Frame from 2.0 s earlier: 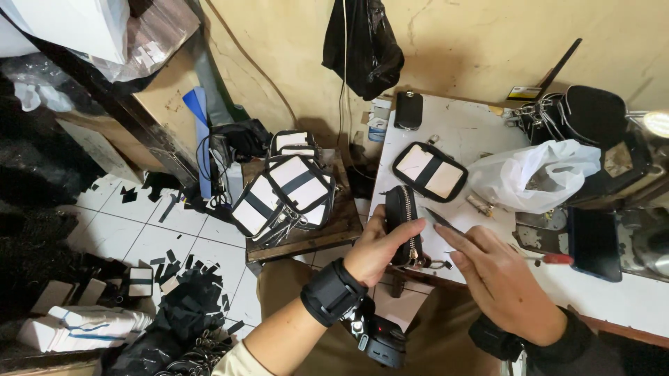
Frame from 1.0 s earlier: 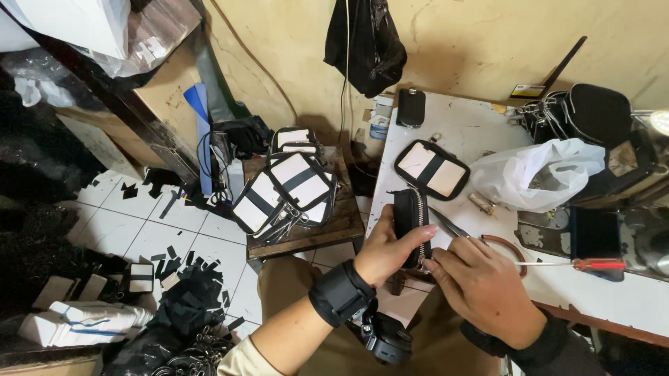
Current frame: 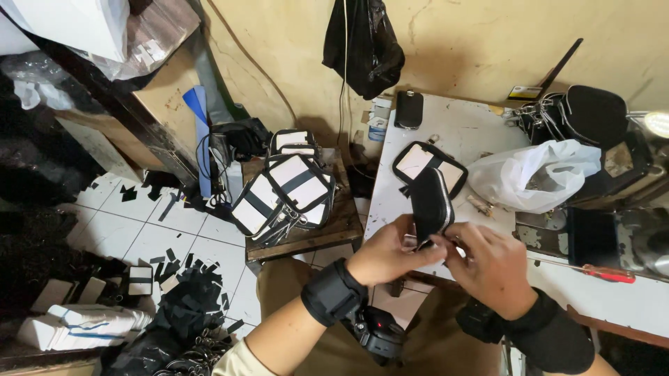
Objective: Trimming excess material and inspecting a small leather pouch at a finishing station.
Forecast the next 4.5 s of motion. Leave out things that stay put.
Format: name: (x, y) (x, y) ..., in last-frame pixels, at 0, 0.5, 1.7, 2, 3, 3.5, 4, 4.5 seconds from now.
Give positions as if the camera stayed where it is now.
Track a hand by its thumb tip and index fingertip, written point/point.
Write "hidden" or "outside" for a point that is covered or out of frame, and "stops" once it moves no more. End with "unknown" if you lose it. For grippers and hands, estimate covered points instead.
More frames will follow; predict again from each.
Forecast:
black zippered leather pouch: (431, 206) (431, 212) (414, 222) (411, 221) (404, 221) (370, 229) (386, 261) (393, 268)
left hand: (444, 252)/(439, 237) (412, 248)/(413, 246) (434, 225)/(409, 194) (430, 220)/(403, 192) (421, 212)/(396, 193) (395, 251)/(371, 187) (402, 279)/(391, 219) (413, 282)/(400, 233)
right hand: (442, 241)/(452, 240) (442, 227)/(452, 231) (418, 266)/(444, 273) (419, 265)/(443, 271) (422, 272)/(434, 277) (447, 237)/(456, 243) (457, 229)/(461, 233) (464, 240)/(463, 236)

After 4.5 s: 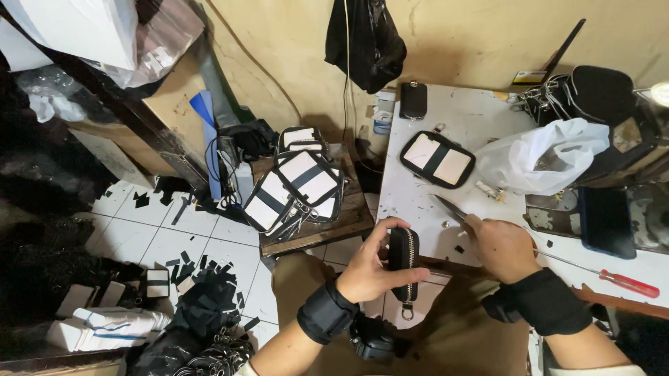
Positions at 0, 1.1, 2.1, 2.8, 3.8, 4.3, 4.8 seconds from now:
black zippered leather pouch: (403, 263) (424, 256) (421, 251) (417, 253) (416, 246) (411, 239) (409, 246)
red-handled screwdriver: (585, 269) (548, 245) (563, 267) stops
left hand: (424, 276)/(409, 228) (437, 302)/(433, 244) (429, 283)/(428, 231) (422, 281)/(422, 238) (424, 232)/(421, 232) (400, 221)/(405, 221) (409, 228)/(411, 225)
right hand: (474, 234)/(472, 230) (517, 230)/(505, 218) (434, 264)/(432, 231) (429, 237)/(421, 213) (428, 227)/(426, 229) (446, 229)/(441, 213) (449, 242)/(445, 248)

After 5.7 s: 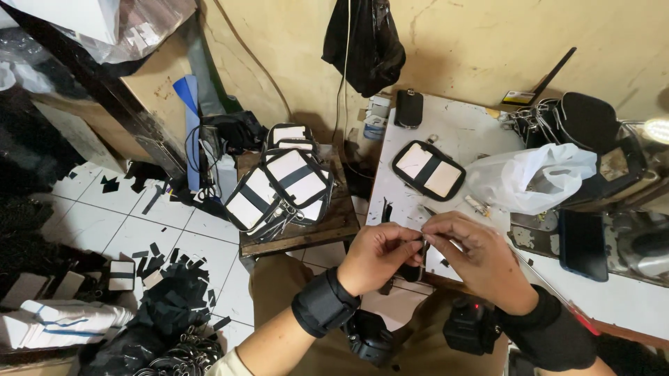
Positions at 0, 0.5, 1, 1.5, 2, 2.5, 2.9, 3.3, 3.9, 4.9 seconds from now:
black zippered leather pouch: (411, 259) (411, 260) (412, 259) (412, 263) (417, 265) (420, 258) (424, 249) (427, 247) (415, 241) (417, 241)
left hand: (419, 245)/(423, 243) (419, 244)/(422, 244) (411, 245)/(414, 245) (412, 248)/(413, 251) (414, 259)/(414, 262) (415, 248)/(417, 250) (420, 243)/(424, 243) (413, 238)/(424, 248) (411, 245)/(414, 245) (417, 251)/(418, 253)
right hand: (428, 240)/(422, 238) (428, 245)/(418, 240) (428, 246)/(427, 250) (426, 252)/(422, 257) (425, 267)/(431, 275) (428, 255)/(441, 250) (426, 256)/(438, 245) (431, 256)/(437, 242) (425, 255)/(426, 243) (426, 259)/(427, 252)

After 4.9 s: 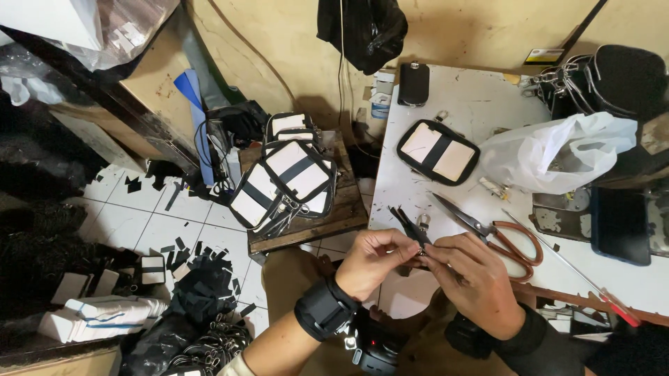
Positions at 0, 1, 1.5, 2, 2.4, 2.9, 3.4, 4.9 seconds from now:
black zippered leather pouch: (416, 238) (418, 249) (418, 248) (428, 250) (430, 242) (428, 240) (426, 236) (424, 247)
red-handled screwdriver: (571, 266) (571, 266) (571, 266) (571, 266) (571, 266) (571, 266) (571, 266) (570, 252)
left hand: (416, 249)/(418, 250) (416, 245)/(419, 251) (413, 237)/(416, 244) (427, 236)/(428, 244) (426, 230)/(427, 242) (420, 226)/(433, 242) (432, 238)/(434, 243) (425, 227)/(429, 230)
right hand: (424, 259)/(425, 251) (419, 263)/(425, 254) (415, 258)/(420, 243) (430, 257)/(436, 243) (434, 254)/(438, 239) (429, 254)/(435, 238) (435, 249)/(438, 238) (530, 235)/(520, 219)

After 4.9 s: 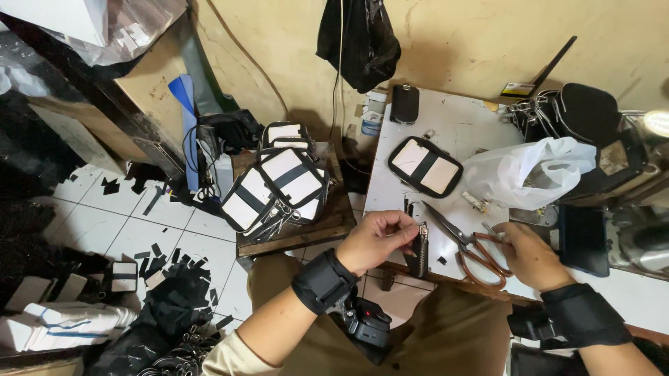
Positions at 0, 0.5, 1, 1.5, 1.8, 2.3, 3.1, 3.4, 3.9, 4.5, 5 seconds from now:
black zippered leather pouch: (416, 249) (418, 249) (418, 258) (419, 253) (423, 259) (414, 240) (417, 247) (416, 248) (388, 244) (397, 250) (395, 264)
red-handled screwdriver: (538, 261) (568, 264) (550, 245) (545, 256) (539, 255) (517, 261) (517, 269) (521, 269) hidden hidden (516, 260)
left hand: (417, 230)/(420, 234) (421, 234)/(424, 237) (423, 241)/(423, 248) (423, 244)/(422, 252) (424, 243)/(424, 249) (413, 205)/(409, 217) (432, 280)/(416, 230) (423, 279)/(414, 232) (403, 275)/(385, 223) (391, 277)/(397, 229) (394, 287)/(397, 241)
right hand: (504, 245)/(495, 232) (510, 242)/(500, 222) (451, 248)/(440, 239) (424, 258)/(455, 267) (429, 253)/(457, 263) (415, 272)/(443, 278) (428, 262)/(460, 277) (430, 262)/(461, 276) (462, 221)/(458, 223) (434, 232)/(432, 215) (408, 252)/(408, 240)

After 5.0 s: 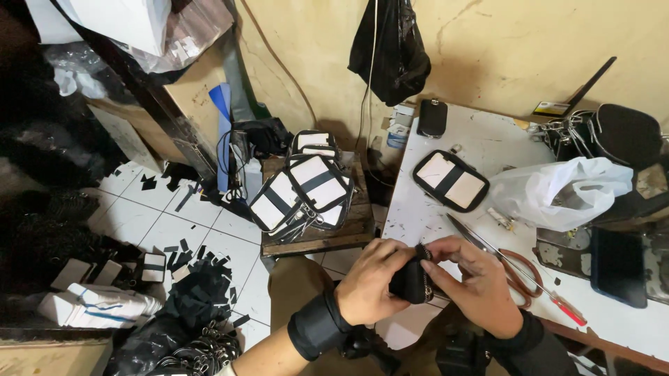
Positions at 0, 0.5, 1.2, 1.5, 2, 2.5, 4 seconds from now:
black zippered leather pouch: (413, 276) (402, 264) (412, 276) (410, 282) (404, 290) (410, 289) (426, 281)
left hand: (410, 299)/(416, 253) (409, 297)/(403, 244) (412, 303)/(417, 257) (408, 307)/(416, 263) (413, 315)/(420, 264) (419, 314)/(420, 266) (417, 309)/(427, 248)
right hand: (427, 264)/(427, 252) (430, 272)/(434, 256) (426, 263)/(429, 252) (421, 273)/(424, 262) (416, 280)/(421, 274) (424, 274)/(420, 258) (428, 291)/(439, 262)

